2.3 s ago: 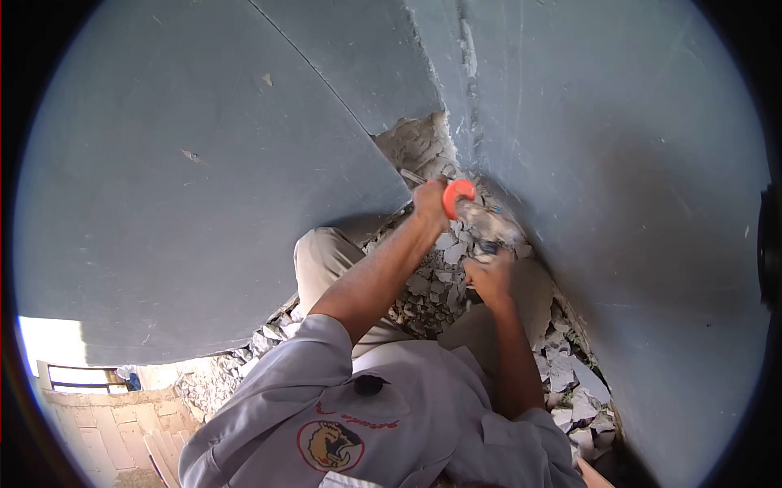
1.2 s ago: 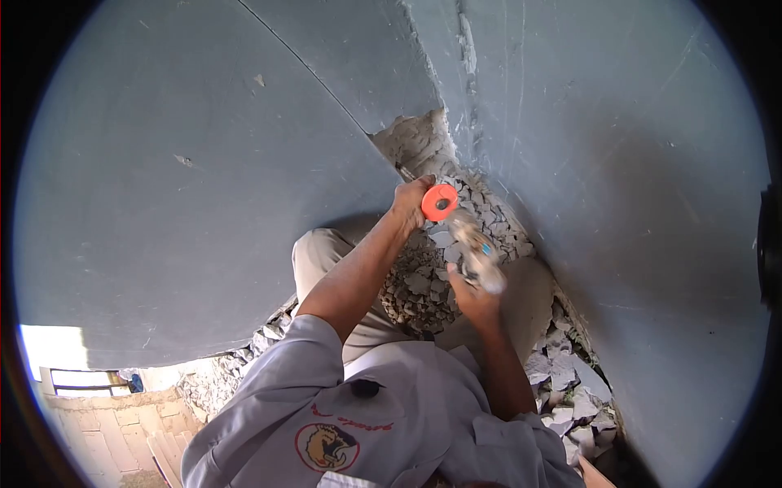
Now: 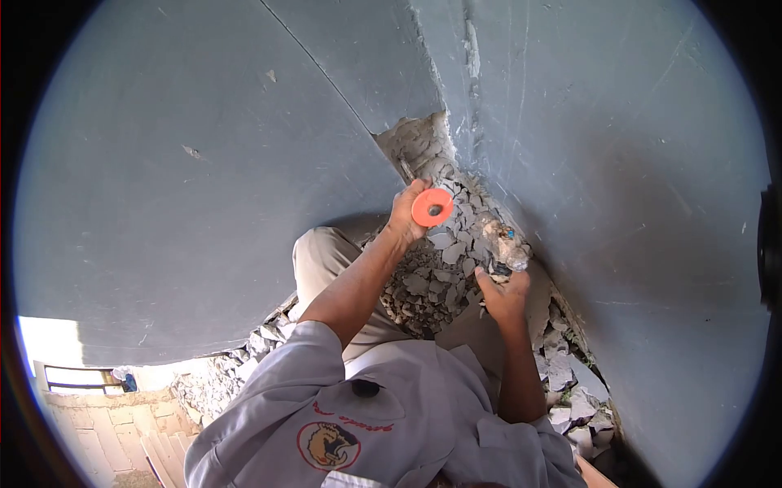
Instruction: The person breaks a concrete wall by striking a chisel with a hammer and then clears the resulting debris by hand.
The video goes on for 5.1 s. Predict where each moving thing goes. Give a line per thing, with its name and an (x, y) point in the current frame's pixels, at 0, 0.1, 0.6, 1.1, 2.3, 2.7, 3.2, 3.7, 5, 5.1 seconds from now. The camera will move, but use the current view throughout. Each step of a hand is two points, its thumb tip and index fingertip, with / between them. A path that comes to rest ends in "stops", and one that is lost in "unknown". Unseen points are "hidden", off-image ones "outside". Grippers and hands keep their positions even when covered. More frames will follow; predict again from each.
chisel with orange hand guard: (429, 204) (428, 194) (426, 159) (428, 161) (431, 127) (432, 128) (461, 179) (446, 131) (440, 160) (434, 157)
hammer with black wrapped handle: (502, 255) (511, 248) (469, 189) (466, 183) (465, 149) (534, 129) (507, 188) (491, 152) (534, 246) (466, 197)
left hand: (424, 180)/(428, 183) (420, 170)/(425, 173) (410, 148)/(415, 148) (413, 149)/(419, 148) (415, 122)/(421, 122) (410, 120)/(416, 118) (448, 159)/(453, 161) (429, 123)/(431, 122) (423, 138)/(428, 140) (420, 139)/(428, 140)
right hand: (478, 270)/(491, 258) (487, 263)/(499, 248) (461, 213)/(467, 213) (457, 205)/(463, 203) (468, 173)/(473, 170) (483, 142)/(492, 143) (488, 213)/(495, 202) (478, 165)/(486, 164) (489, 220)/(497, 220) (462, 217)/(473, 213)

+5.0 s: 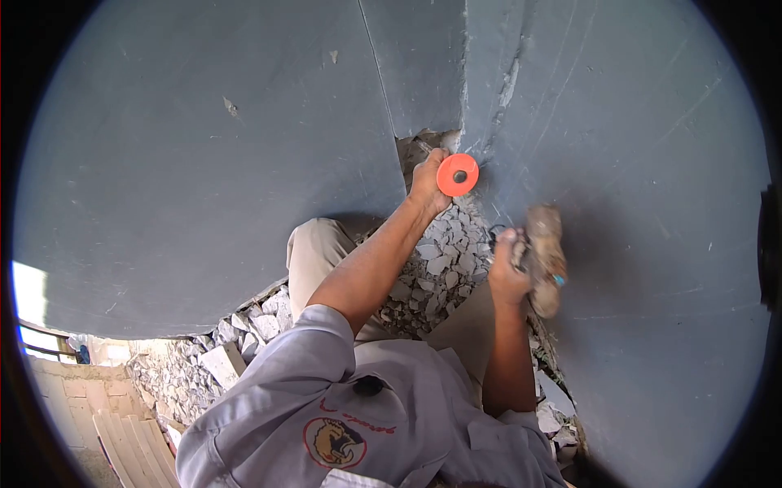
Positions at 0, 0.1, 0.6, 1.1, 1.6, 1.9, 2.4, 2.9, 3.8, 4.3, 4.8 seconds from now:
chisel with orange hand guard: (455, 173) (450, 169) (447, 163) (452, 154) (454, 142) (457, 146) (479, 194) (492, 126) (502, 121) stops
hammer with black wrapped handle: (535, 257) (479, 208) (486, 200) (495, 200) (497, 185) (506, 181) (611, 285) (533, 206) hidden hidden hidden
left hand: (443, 150)/(447, 153) (441, 151)/(447, 153) (436, 142)/(444, 144) (436, 133)/(446, 133) (438, 127)/(444, 126) (443, 135)/(449, 133) (479, 163)/(476, 171) (481, 104)/(483, 108) (488, 100)/(492, 106) (485, 98)/(492, 105) (478, 96)/(489, 103)
right hand: (499, 231)/(505, 232) (473, 225)/(482, 223) (469, 219)/(476, 217) (475, 219)/(482, 217) (477, 203)/(487, 202) (484, 193)/(492, 193) (568, 266)/(587, 270) (505, 237)/(529, 223) (719, 341)/(717, 320) unknown

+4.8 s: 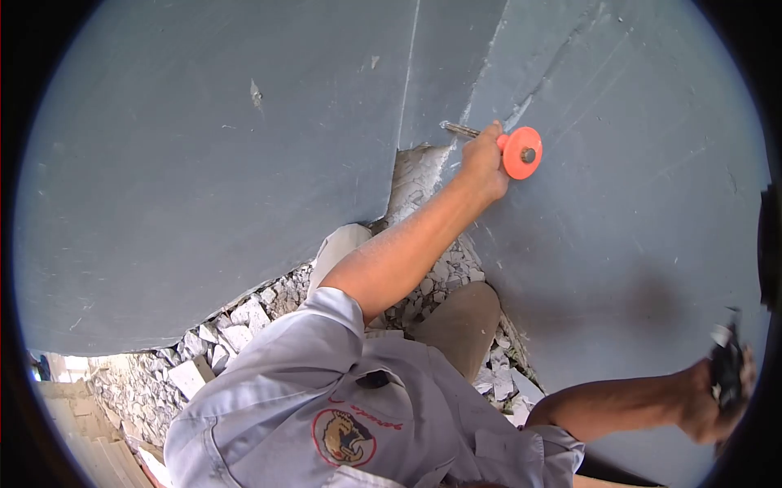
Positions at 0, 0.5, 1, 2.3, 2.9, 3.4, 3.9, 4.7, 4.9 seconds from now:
chisel with orange hand guard: (511, 148) (509, 148) (501, 146) (481, 193) (476, 213) (510, 178) (512, 167) stops
hammer with black wrapped handle: (727, 381) (721, 370) (702, 356) (567, 265) (570, 294) (540, 242) (593, 265) (670, 296) (659, 368)
left hand: (494, 123)/(502, 130) (490, 122)/(512, 133) (484, 122)/(512, 131) (479, 188)/(483, 192) (485, 193)/(484, 201) (509, 163)/(509, 169) (509, 148)/(510, 153) (508, 144)/(511, 149) (507, 142)/(511, 150)

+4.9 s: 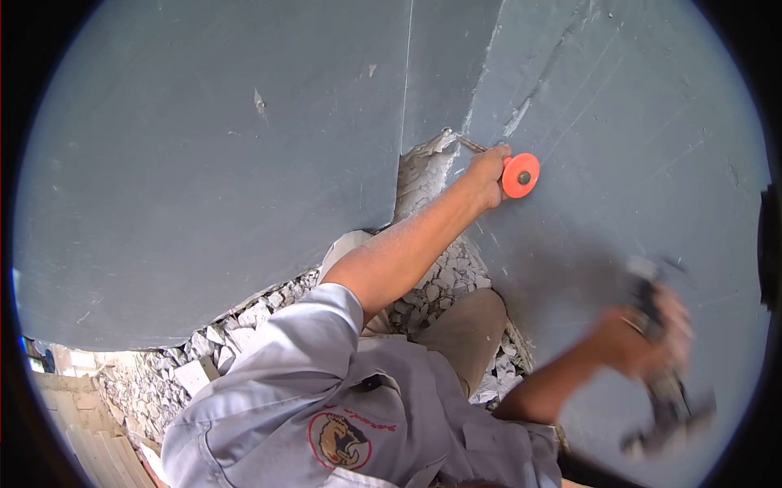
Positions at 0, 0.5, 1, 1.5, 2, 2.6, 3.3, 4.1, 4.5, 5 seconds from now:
chisel with orange hand guard: (512, 171) (509, 170) (508, 171) (506, 181) (454, 253) (493, 160) (493, 143) (486, 145) (479, 184) (473, 222)
hammer with black wrapped handle: (660, 372) (690, 388) (700, 377) (556, 264) (558, 277) (624, 316) (545, 218) (652, 276) (523, 230) (565, 279)
left hand: (507, 146)/(511, 155) (502, 145)/(512, 157) (500, 145)/(516, 163) (508, 169)/(512, 174) (464, 239)/(462, 242) (486, 136)/(499, 139) (483, 118)/(499, 119) (477, 129)/(495, 129) (479, 164)/(486, 165) (477, 209)/(478, 208)
right hand: (630, 283)/(638, 281) (656, 304)/(652, 299) (689, 312)/(687, 311) (522, 274)/(526, 273) (528, 288)/(535, 289) (575, 252)/(584, 257) (519, 234)/(525, 237) (595, 238)/(600, 240) (493, 252)/(500, 251) (530, 283)/(540, 281)

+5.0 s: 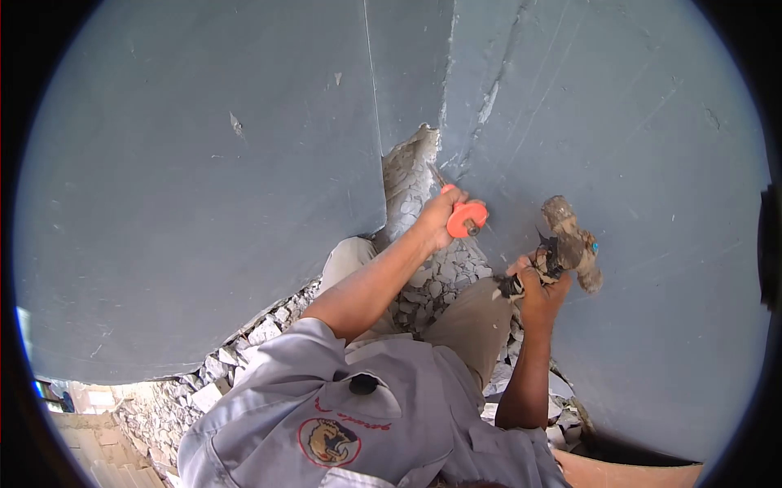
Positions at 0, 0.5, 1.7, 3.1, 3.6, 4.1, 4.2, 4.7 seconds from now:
chisel with orange hand guard: (461, 212) (491, 155) (497, 119) (494, 120) (491, 120) (490, 122) (490, 122) (493, 129)
hammer with black wrapped handle: (557, 254) (662, 331) (540, 191) (743, 310) (724, 276) (730, 274) (728, 323) (571, 236)
left hand: (463, 199)/(464, 198) (489, 135)/(493, 137) (488, 102)/(501, 101) (480, 100)/(496, 104) (479, 100)/(503, 107) (483, 101)/(505, 113) (482, 100)/(504, 113) (482, 115)/(486, 114)
right hand: (522, 262)/(531, 260) (658, 280)/(656, 292) (510, 206)/(520, 203) (737, 277)/(730, 255) (730, 258)/(719, 240) (740, 263)/(731, 242) (684, 234)/(682, 222) (534, 250)/(538, 252)

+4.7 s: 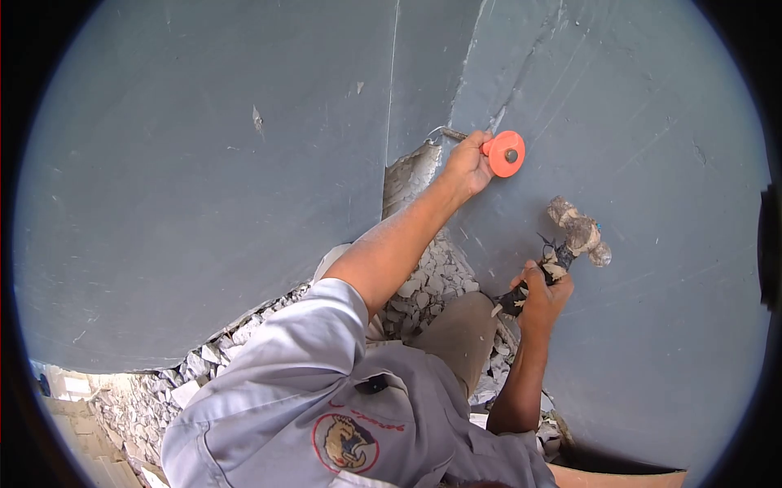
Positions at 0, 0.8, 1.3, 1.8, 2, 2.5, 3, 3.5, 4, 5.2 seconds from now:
chisel with orange hand guard: (496, 150) (438, 256) (458, 200) (469, 175) (481, 170) (480, 170) (447, 224) (467, 203) (473, 193) (462, 212)
hammer with black wrapped handle: (563, 253) (544, 273) (558, 337) (505, 225) (576, 258) (578, 252) (493, 258) (610, 320) (579, 305) (528, 268)
left hand: (487, 136)/(491, 135) (444, 237)/(447, 239) (457, 176)/(467, 182) (462, 149)/(468, 154) (468, 148)/(473, 151) (466, 148)/(471, 152) (451, 194)/(454, 201) (463, 172)/(467, 182) (468, 161)/(467, 173) (463, 185)/(470, 189)
right hand: (529, 263)/(532, 266) (511, 284)/(522, 279) (529, 289)/(534, 290) (497, 246)/(506, 240) (541, 250)/(555, 245) (541, 248)/(551, 244) (473, 274)/(479, 276) (571, 293)/(581, 290) (543, 285)/(554, 281) (502, 280)/(513, 273)

